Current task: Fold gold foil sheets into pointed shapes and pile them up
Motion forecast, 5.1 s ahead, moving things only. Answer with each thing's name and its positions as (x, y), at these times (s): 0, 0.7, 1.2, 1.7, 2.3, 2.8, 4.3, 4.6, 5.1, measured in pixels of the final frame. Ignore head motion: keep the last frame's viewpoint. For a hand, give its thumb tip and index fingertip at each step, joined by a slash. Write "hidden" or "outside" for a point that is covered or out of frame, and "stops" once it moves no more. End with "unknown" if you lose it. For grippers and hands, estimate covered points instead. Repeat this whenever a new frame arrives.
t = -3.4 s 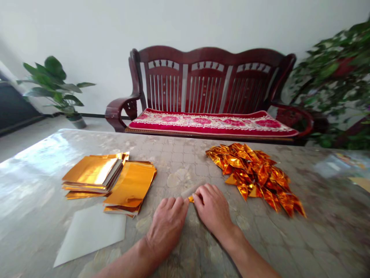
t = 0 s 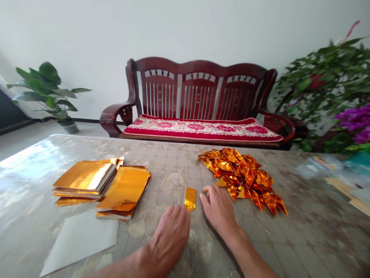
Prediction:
folded gold foil sheet: (190, 200) (191, 199) (191, 202) (193, 204) (192, 206) (192, 209) (192, 209) stops
left hand: (181, 223)/(185, 222) (189, 217)/(193, 215) (190, 217)/(194, 212) (191, 215)/(194, 208) (191, 214)/(193, 203) stops
right hand: (203, 194)/(204, 193) (198, 191)/(197, 192) (198, 194)/(198, 195) (196, 193)/(196, 192) (194, 193)/(193, 196) (193, 195)/(190, 197) (195, 197)/(188, 191) (193, 197)/(186, 192) (192, 199)/(187, 198)

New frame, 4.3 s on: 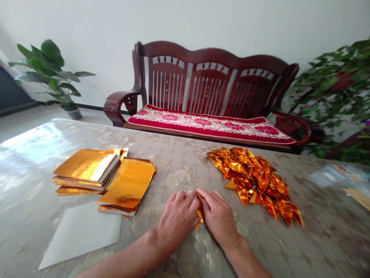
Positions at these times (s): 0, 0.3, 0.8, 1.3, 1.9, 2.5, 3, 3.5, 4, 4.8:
right hand: (203, 198)/(196, 190) (202, 198)/(194, 192) (201, 200)/(195, 199) (199, 201)/(195, 201) (202, 199)/(196, 191) (209, 203)/(204, 183) (206, 202)/(202, 183) (206, 205)/(200, 186) (205, 205)/(199, 189) (215, 202)/(201, 191)

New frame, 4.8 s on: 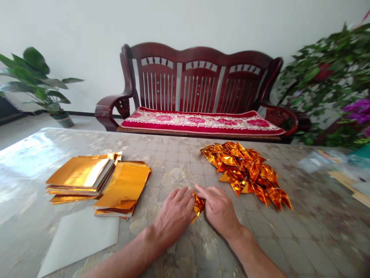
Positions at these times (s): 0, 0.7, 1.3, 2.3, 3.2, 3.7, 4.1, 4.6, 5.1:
folded gold foil sheet: (198, 205) (196, 207) (197, 208) (192, 206) (191, 204) (192, 208) (192, 208) (191, 210) (191, 216)
left hand: (196, 209)/(196, 201) (197, 210)/(198, 198) (195, 210)/(198, 203) (189, 234)/(193, 223) (182, 200)/(185, 191) (183, 202)/(182, 199) (184, 208)/(181, 210) (184, 207)/(180, 206) (183, 210)/(180, 209)
right hand: (209, 196)/(195, 186) (213, 201)/(203, 204) (209, 207)/(201, 204) (205, 217)/(197, 216) (201, 197)/(201, 195) (201, 199)/(201, 202) (200, 202)/(202, 209) (198, 202)/(199, 204) (201, 208)/(199, 209)

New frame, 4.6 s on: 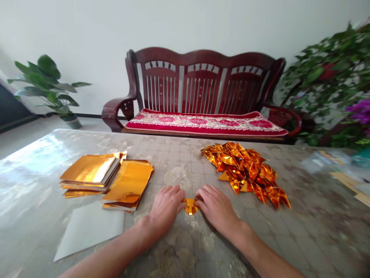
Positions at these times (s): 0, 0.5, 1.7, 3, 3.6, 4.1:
folded gold foil sheet: (191, 206) (191, 212) (192, 196) (176, 206) (186, 199) (190, 197)
left hand: (184, 203)/(181, 202) (183, 206)/(181, 205) (181, 194)/(184, 192) (190, 205)/(188, 202) (176, 183)/(182, 184) (187, 195)/(190, 194)
right hand: (198, 199)/(199, 201) (200, 204)/(199, 205) (208, 195)/(196, 190) (192, 197)/(188, 182) (198, 189)/(196, 181) (196, 192)/(194, 185)

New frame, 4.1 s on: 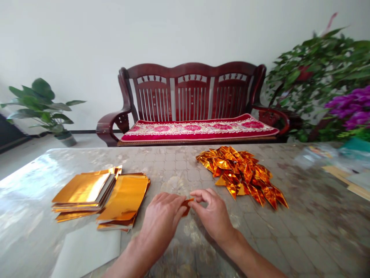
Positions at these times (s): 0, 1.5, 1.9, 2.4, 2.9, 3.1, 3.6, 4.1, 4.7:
folded gold foil sheet: (187, 207) (186, 212) (186, 213) (187, 212) (185, 208) (185, 209) (185, 215) (187, 214) (195, 202)
left hand: (183, 205)/(187, 204) (185, 203)/(186, 213) (186, 202)/(188, 214) (185, 201)/(186, 208) (184, 199)/(185, 205) (184, 199)/(186, 204) (183, 198)/(187, 202) (184, 203)/(187, 205) (184, 198)/(188, 193)
right hand: (193, 201)/(190, 194) (193, 197)/(189, 202) (192, 200)/(192, 204) (193, 201)/(188, 202) (194, 204)/(185, 199) (192, 206)/(183, 198) (195, 208)/(185, 197) (191, 201)/(188, 203) (203, 189)/(204, 193)

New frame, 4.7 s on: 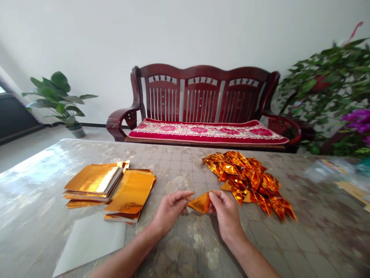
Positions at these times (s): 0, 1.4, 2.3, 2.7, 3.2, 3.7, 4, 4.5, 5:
folded gold foil sheet: (201, 204) (191, 201) (192, 204) (193, 205) (192, 205) (191, 205) (191, 207) (191, 205) (192, 209)
left hand: (190, 199)/(193, 194) (182, 196)/(175, 192) (183, 201)/(184, 195) (184, 203)/(186, 202) (184, 205)/(182, 202) (183, 202)/(179, 195) (186, 205)/(184, 202) (184, 204)/(181, 206) (184, 204)/(185, 209)
right hand: (210, 191)/(210, 196) (201, 199)/(203, 203) (201, 198)/(205, 204) (201, 200)/(205, 204) (201, 200)/(206, 205) (200, 204)/(203, 204) (201, 204)/(198, 205) (202, 205)/(201, 210) (200, 208)/(195, 208)

